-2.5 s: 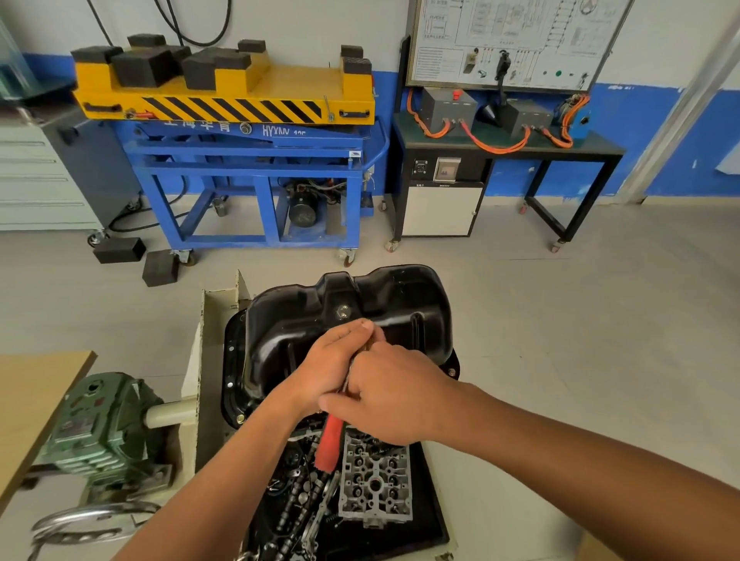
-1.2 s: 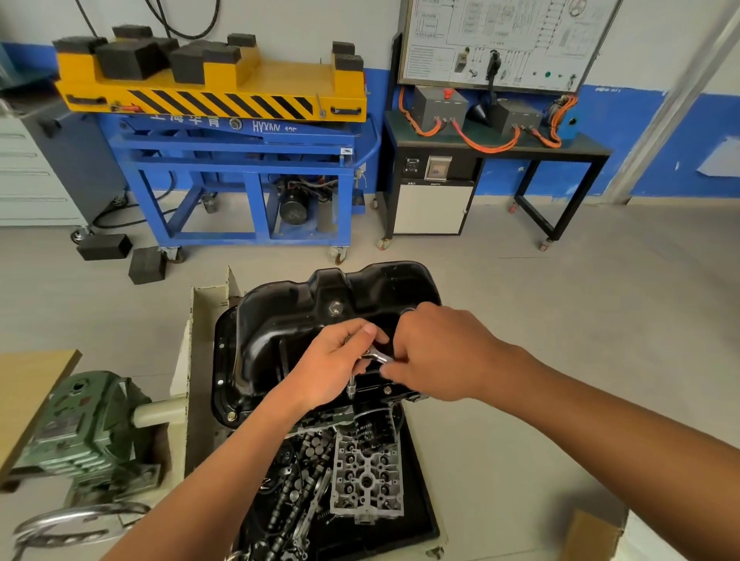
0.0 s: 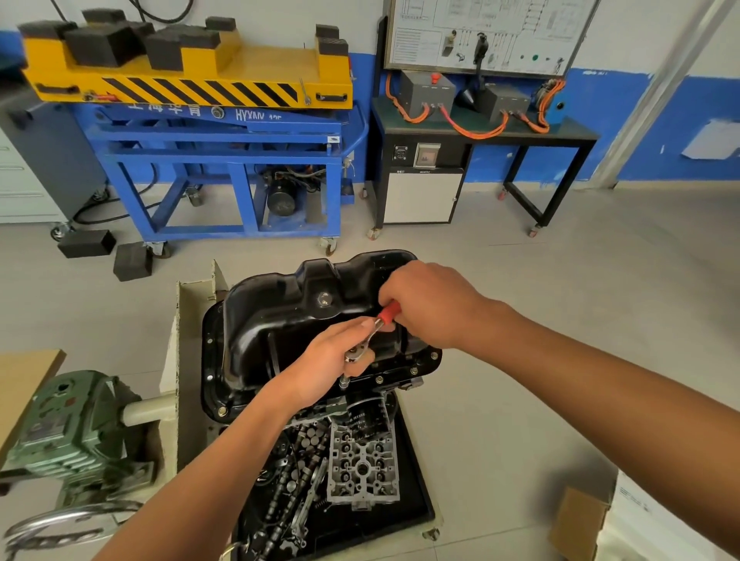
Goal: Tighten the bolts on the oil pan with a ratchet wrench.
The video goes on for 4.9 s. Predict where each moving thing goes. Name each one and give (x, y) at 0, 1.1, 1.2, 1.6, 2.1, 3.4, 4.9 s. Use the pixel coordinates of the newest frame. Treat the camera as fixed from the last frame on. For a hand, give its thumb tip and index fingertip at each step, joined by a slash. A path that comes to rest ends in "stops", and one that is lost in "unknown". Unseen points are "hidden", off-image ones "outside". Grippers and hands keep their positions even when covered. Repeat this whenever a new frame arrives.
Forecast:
red-handled ratchet wrench: (379, 323) (329, 408) (337, 415) (394, 371) (368, 320) (393, 359) (346, 412)
left hand: (371, 319)/(397, 328) (363, 336)/(384, 343) (361, 336)/(383, 343) (357, 335)/(386, 330) (356, 328)/(385, 329) (354, 334)/(383, 329) (340, 346)/(363, 332)

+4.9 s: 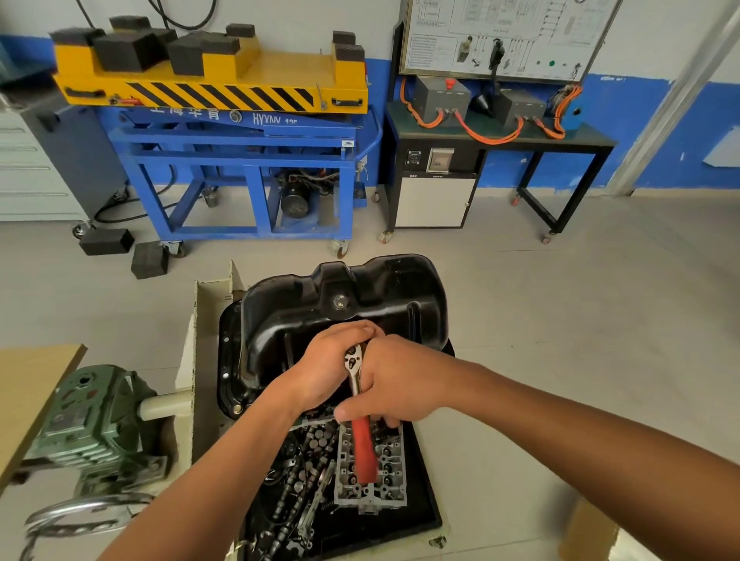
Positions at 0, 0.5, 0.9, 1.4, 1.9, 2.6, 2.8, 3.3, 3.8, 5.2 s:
red-handled ratchet wrench: (360, 414) (391, 335) (375, 314) (376, 405) (365, 403) (378, 334) (378, 315) (390, 355) (342, 416) (399, 346)
left hand: (354, 348)/(377, 335) (372, 320)/(395, 342) (389, 320)/(395, 349) (388, 335)/(401, 333) (374, 334)/(390, 339) (384, 313)/(387, 337) (387, 316)/(391, 357) (377, 322)/(392, 336) (381, 336)/(398, 343) (381, 328)/(401, 323)
right hand: (334, 406)/(371, 420) (386, 334)/(395, 334) (375, 324)/(371, 312) (354, 373)/(403, 393) (338, 377)/(385, 390) (398, 332)/(382, 321) (395, 336)/(372, 317) (380, 350)/(413, 367) (322, 398)/(374, 428) (395, 342)/(422, 357)

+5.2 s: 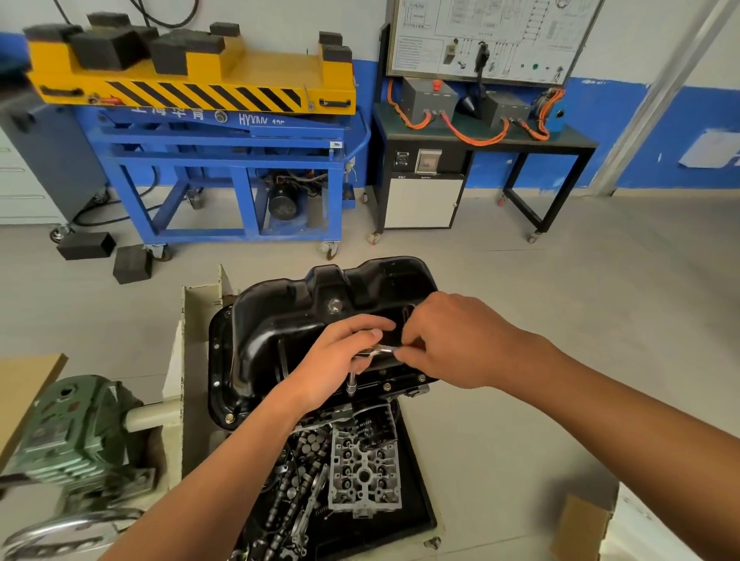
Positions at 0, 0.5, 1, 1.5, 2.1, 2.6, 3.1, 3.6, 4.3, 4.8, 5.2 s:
red-handled ratchet wrench: (395, 350) (329, 411) (406, 386) (379, 328) (365, 406) (375, 407) (387, 328) (412, 354) (397, 390) (373, 360) (352, 375)
right hand: (392, 346)/(419, 361) (316, 381)/(326, 396) (387, 383)/(411, 386) (385, 329)/(373, 325) (338, 383)/(391, 408) (351, 413)/(403, 408) (389, 325)/(388, 318) (400, 354)/(421, 363) (377, 381)/(415, 418) (363, 362)/(394, 386) (340, 378)/(376, 397)

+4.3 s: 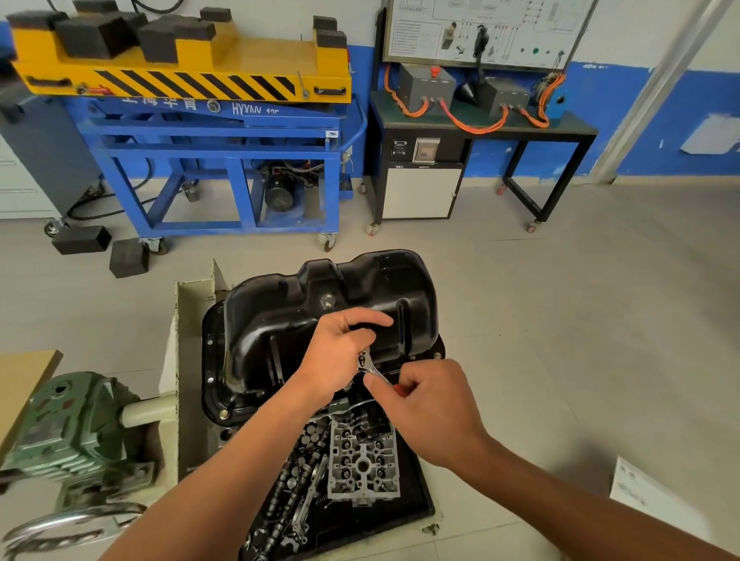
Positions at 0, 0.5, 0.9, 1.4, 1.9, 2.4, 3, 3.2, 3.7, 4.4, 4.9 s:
red-handled ratchet wrench: (391, 385) (365, 356) (344, 372) (312, 420) (340, 336) (347, 349) (353, 379) (335, 338) (341, 343) (285, 418) (346, 361)
left hand: (365, 335)/(387, 324) (353, 309)/(367, 319) (324, 327)/(342, 336) (315, 328)/(335, 340) (315, 327)/(338, 322) (309, 323)/(328, 347) (309, 328)/(339, 333) (319, 323)/(351, 323) (310, 320)/(326, 342) (317, 322)/(327, 346) (322, 323)/(345, 338)
right hand: (369, 377)/(408, 413) (354, 359)/(387, 382) (332, 374)/(369, 393) (289, 410)/(339, 424) (345, 328)/(356, 338) (347, 351)/(361, 364) (336, 386)/(357, 392) (341, 332)/(348, 339) (346, 339)/(362, 358) (262, 407)/(292, 422) (343, 367)/(352, 375)

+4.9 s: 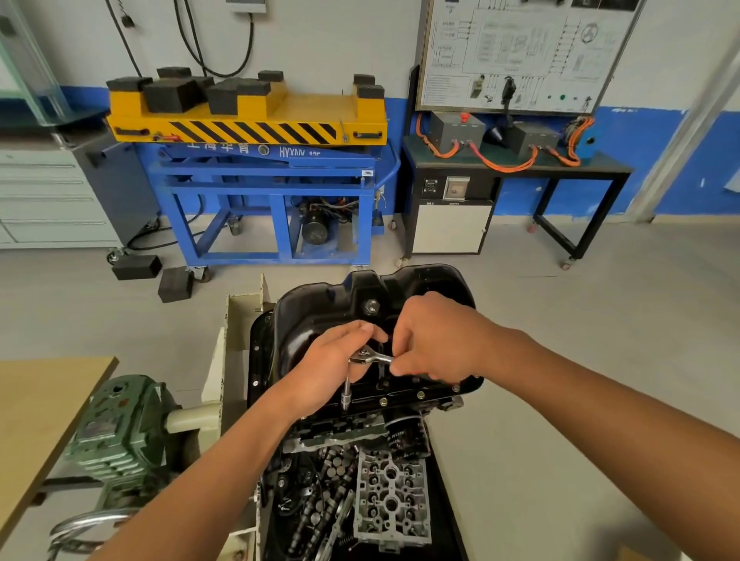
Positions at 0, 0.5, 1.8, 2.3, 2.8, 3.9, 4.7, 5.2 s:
red-handled ratchet wrench: (391, 361) (378, 340) (387, 345) (382, 368) (338, 421) (396, 365) (400, 405) (379, 339)
left hand: (368, 324)/(389, 341) (377, 333)/(399, 330) (377, 336)/(399, 341) (367, 329)/(386, 332) (368, 337)/(394, 343) (387, 337)/(402, 337) (372, 342)/(398, 351) (394, 347)/(401, 359)
right hand: (389, 367)/(398, 373) (393, 330)/(387, 342) (397, 338)/(403, 351) (376, 367)/(415, 394) (317, 420)/(376, 443) (394, 364)/(428, 381) (393, 421)/(424, 426) (392, 337)/(377, 334)

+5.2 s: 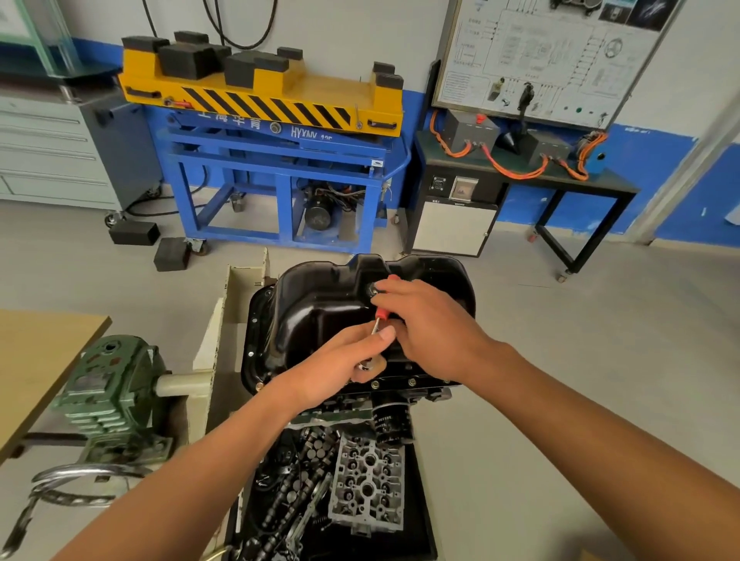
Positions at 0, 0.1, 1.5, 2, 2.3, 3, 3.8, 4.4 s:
red-handled ratchet wrench: (379, 320) (375, 317) (363, 404) (360, 324) (367, 340) (326, 371) (315, 344) (334, 384)
left hand: (395, 328)/(398, 343) (391, 322)/(395, 339) (369, 309)/(376, 326) (360, 295)/(387, 342) (349, 294)/(398, 317) (357, 387)/(347, 361) (310, 360)/(315, 330) (334, 443)/(336, 376)
right hand: (393, 320)/(378, 316) (391, 323)/(368, 309) (336, 396)/(373, 402) (381, 326)/(346, 316) (352, 361)/(364, 347) (335, 317)/(341, 345) (355, 320)/(350, 347) (348, 319)/(352, 353)

